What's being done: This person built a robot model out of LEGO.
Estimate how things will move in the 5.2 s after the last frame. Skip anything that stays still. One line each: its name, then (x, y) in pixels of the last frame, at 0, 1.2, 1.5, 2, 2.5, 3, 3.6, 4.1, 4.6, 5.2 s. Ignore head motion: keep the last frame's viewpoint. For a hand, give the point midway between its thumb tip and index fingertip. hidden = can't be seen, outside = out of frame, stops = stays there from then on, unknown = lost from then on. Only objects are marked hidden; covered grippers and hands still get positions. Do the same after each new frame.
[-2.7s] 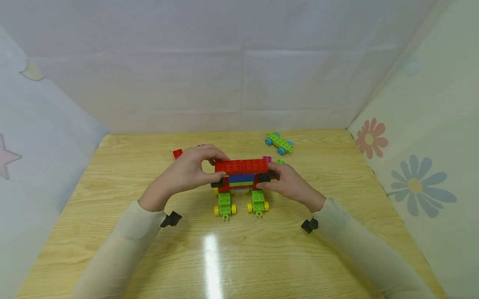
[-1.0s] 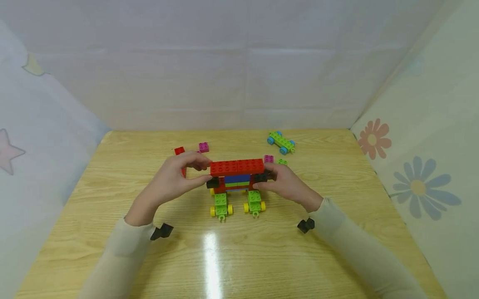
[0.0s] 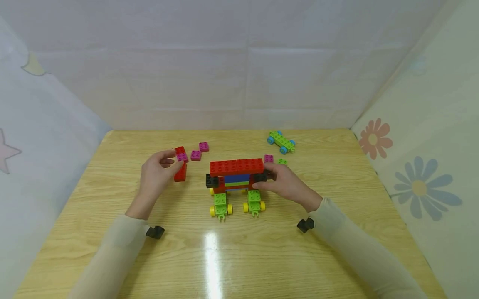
red 2x4 LEGO brick: (180, 173) (180, 170) (179, 171) (175, 170) (173, 162) (185, 153) (210, 147) (229, 155) (234, 158) (236, 161)
left hand: (173, 157) (175, 174) (174, 174) (168, 173) (166, 165) (176, 156) (199, 149) (219, 157) (225, 160) (226, 163)

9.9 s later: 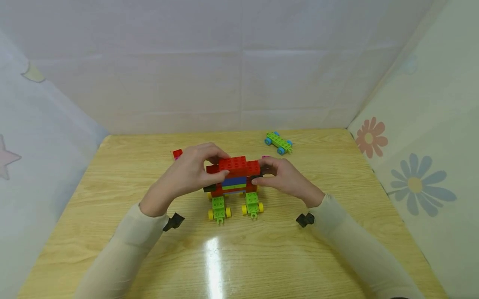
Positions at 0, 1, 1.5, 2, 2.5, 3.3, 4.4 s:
right hand: (245, 174) (236, 163) (237, 163) (236, 164) (236, 164) (236, 167) (237, 168)

